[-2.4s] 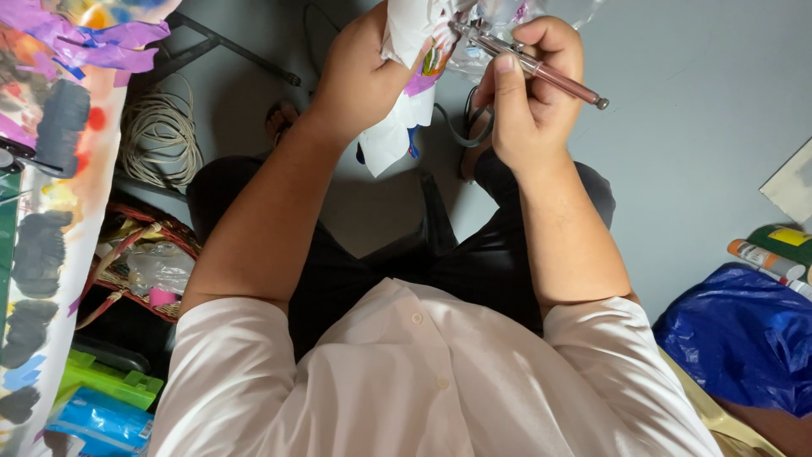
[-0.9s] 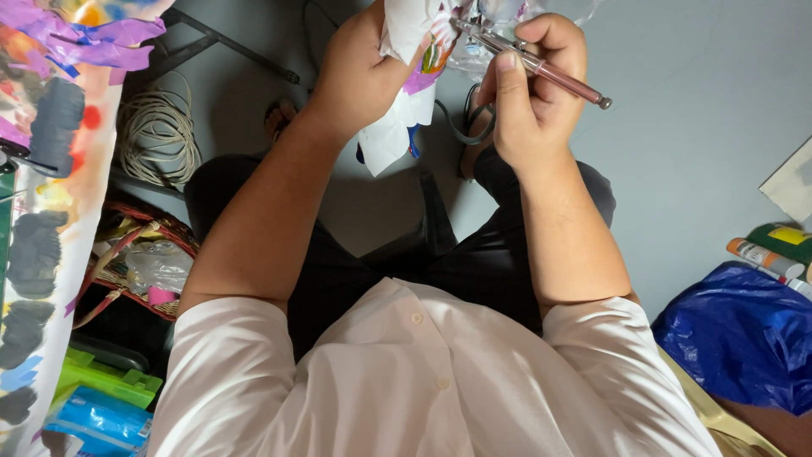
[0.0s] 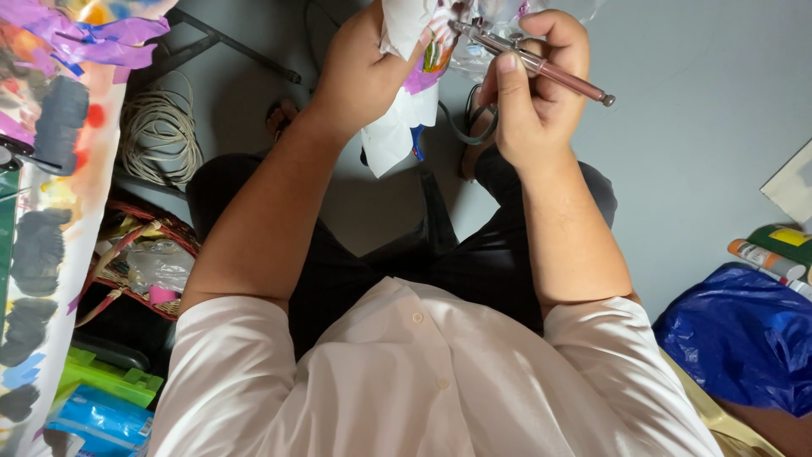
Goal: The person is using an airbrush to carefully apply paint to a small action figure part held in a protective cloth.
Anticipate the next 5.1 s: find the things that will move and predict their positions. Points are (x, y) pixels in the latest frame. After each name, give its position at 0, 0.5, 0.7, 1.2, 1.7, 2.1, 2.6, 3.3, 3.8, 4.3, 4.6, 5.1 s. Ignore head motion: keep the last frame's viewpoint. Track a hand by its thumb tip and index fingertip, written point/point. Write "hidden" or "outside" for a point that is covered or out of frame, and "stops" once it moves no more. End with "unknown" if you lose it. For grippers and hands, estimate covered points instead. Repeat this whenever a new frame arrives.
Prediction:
right hand: (510, 57)/(530, 23) (516, 55)/(526, 28) (512, 57)/(527, 32) (511, 60)/(525, 36) (509, 58)/(523, 37) (499, 64)/(514, 42) (500, 64)/(514, 42) (505, 61)/(521, 38) (503, 62)/(517, 41) (505, 63)/(520, 41) (511, 59)/(526, 37) (513, 59)/(527, 36)

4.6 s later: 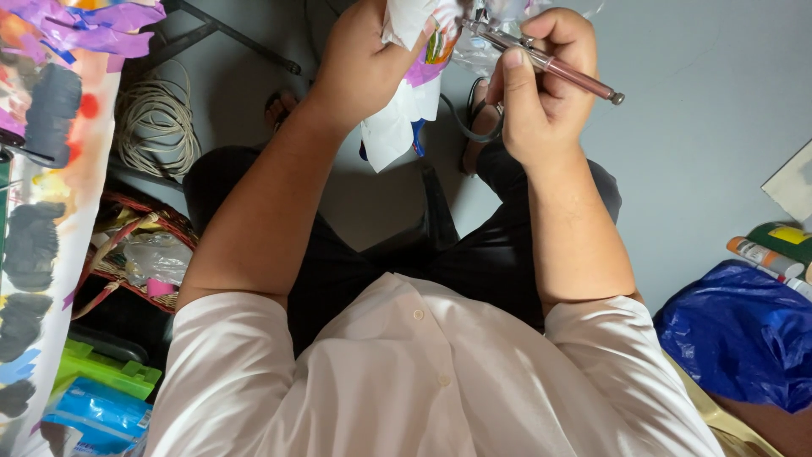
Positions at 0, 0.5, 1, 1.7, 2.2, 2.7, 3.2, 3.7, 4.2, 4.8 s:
left hand: (427, 27)/(422, 6) (426, 28)/(421, 8) (427, 29)/(423, 8) (427, 27)/(422, 11) (428, 28)/(422, 10) (428, 28)/(424, 10) (426, 26)/(422, 13) (420, 30)/(422, 7) (389, 51)/(413, 4) (386, 52)/(416, 1)
right hand: (517, 53)/(533, 30) (519, 52)/(534, 29) (523, 50)/(539, 27) (527, 49)/(545, 27) (530, 47)/(550, 22) (521, 51)/(537, 30) (522, 55)/(540, 32) (518, 57)/(533, 35) (514, 59)/(528, 40) (511, 60)/(526, 40)

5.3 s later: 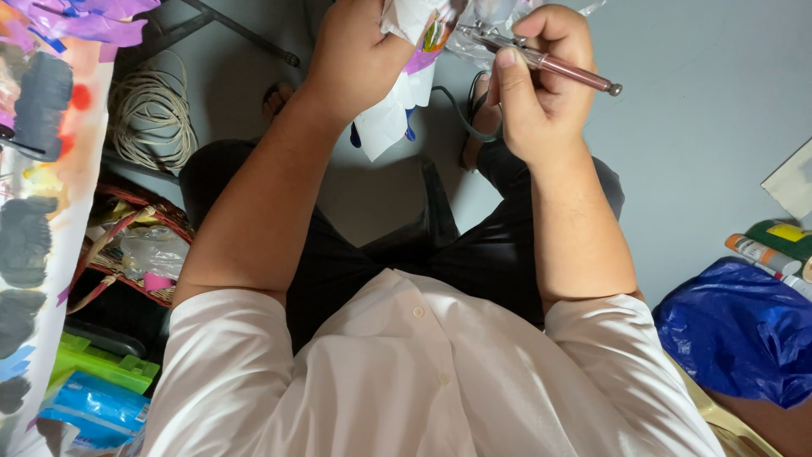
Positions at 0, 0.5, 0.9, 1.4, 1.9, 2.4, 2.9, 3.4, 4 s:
silver airbrush with red handle: (535, 58) (563, 46) (569, 47) (563, 52) stops
left hand: (390, 37)/outside (420, 16)/outside stops
right hand: (510, 54)/(526, 30) (536, 41)/(554, 3) (542, 42)/(559, 13) (535, 46)/(555, 20) (533, 43)/(551, 21) (532, 44)/(551, 20) (530, 44)/(547, 22) (530, 43)/(546, 19) (532, 43)/(553, 20)

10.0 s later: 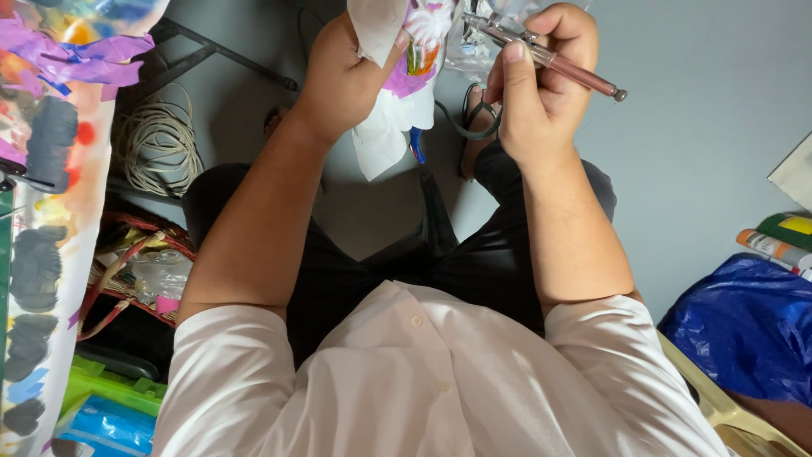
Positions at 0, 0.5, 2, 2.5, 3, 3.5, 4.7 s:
silver airbrush with red handle: (543, 55) (539, 59) (546, 49) (554, 59) (578, 71) (597, 78) (567, 91)
action figure wrapped in white cloth and purple tape: (407, 60) (407, 60) (409, 62) (404, 59) (394, 46) (395, 50) (400, 72)
left hand: (402, 42)/(403, 21) (400, 42)/(404, 21) (402, 45)/(403, 21) (397, 41)/(400, 22) (377, 38)/(381, 4) (379, 47)/(378, 11) (382, 63)/(388, 22)
right hand: (519, 46)/(537, 28) (514, 51)/(534, 28) (521, 42)/(541, 21) (529, 52)/(558, 27) (545, 67)/(575, 55) (567, 71)/(590, 36) (534, 86)/(551, 55)

